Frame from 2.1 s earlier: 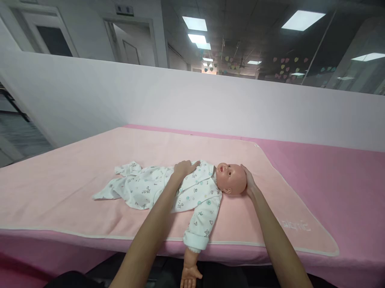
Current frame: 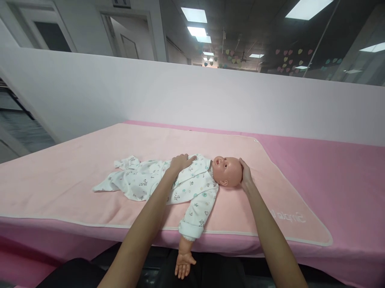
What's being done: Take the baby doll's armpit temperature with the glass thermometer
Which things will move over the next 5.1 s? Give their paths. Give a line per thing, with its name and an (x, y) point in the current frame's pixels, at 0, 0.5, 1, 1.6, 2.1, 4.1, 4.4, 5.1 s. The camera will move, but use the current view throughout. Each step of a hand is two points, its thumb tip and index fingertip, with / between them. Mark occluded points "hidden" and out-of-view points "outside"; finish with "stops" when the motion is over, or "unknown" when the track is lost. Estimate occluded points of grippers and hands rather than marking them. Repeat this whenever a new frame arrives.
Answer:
left hand: (195, 157)/(188, 160) (196, 157)/(189, 161) (196, 157)/(188, 160) (195, 157)/(188, 160) (195, 157)/(188, 159) (193, 165)/(194, 153) unknown
right hand: (238, 158)/(229, 162) (236, 157)/(234, 160) (237, 160)/(226, 162) (236, 158)/(228, 161) (242, 161)/(240, 161) (204, 156)/(205, 159) (202, 158)/(204, 157) (246, 117)/(246, 118)

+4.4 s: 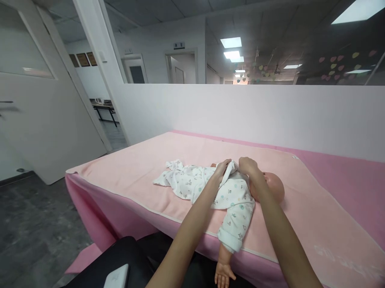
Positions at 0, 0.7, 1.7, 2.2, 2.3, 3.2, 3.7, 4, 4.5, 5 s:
glass thermometer with blue end: hidden (277, 128) (274, 128) (275, 213) (279, 221) stops
right hand: (239, 167)/(242, 167) (297, 130)/(296, 131) (298, 130)/(298, 128) (295, 215)/(295, 213) (296, 227)/(296, 227) (242, 183)/(242, 172) (242, 182)/(238, 178) (243, 180)/(242, 175) (243, 180)/(242, 174) (244, 183)/(242, 178)

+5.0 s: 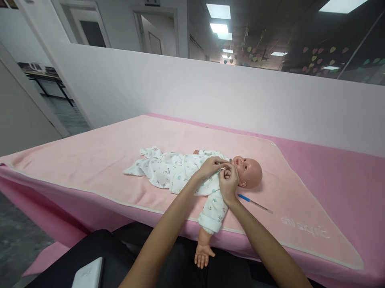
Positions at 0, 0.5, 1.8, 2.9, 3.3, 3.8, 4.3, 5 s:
left hand: (225, 165)/(230, 165) (225, 162)/(227, 162) (221, 166)/(227, 165) (220, 165)/(224, 163) (219, 165)/(222, 162) (219, 165)/(222, 162) (219, 169)/(222, 161) (186, 171)/(193, 164)
right hand: (225, 170)/(223, 165) (226, 168)/(222, 164) (225, 167)/(223, 163) (225, 168)/(220, 164) (223, 167)/(220, 163) (222, 166)/(222, 165) (226, 167)/(221, 164) (217, 171)/(210, 169)

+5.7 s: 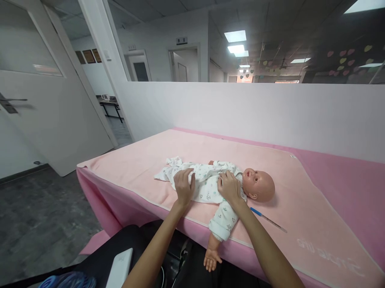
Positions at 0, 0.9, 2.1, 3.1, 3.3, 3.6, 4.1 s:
left hand: (195, 175)/(195, 170) (220, 178)/(222, 177) (217, 178)/(221, 177) (216, 180)/(219, 180) (215, 179)/(218, 177) (219, 179)/(220, 178) (218, 180)/(220, 178)

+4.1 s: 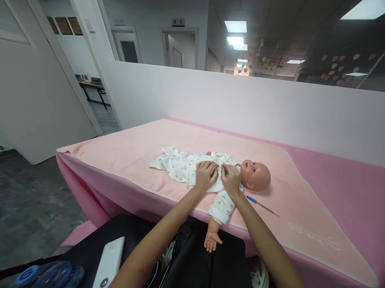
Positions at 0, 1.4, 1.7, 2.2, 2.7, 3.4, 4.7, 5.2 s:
left hand: (217, 169)/(219, 168) (204, 169)/(206, 161) (206, 169)/(209, 163) (203, 171)/(206, 167) stops
right hand: (224, 167)/(221, 167) (211, 167)/(210, 168) stops

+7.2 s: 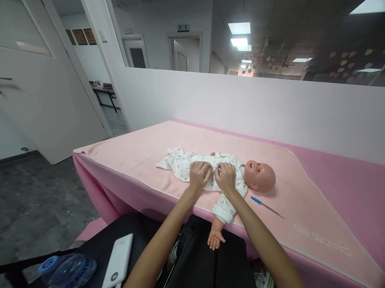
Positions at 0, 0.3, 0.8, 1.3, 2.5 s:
left hand: (209, 168)/(211, 168) (211, 170)/(213, 170) (211, 169)/(211, 170) (201, 165)/(203, 163) (203, 165)/(205, 163)

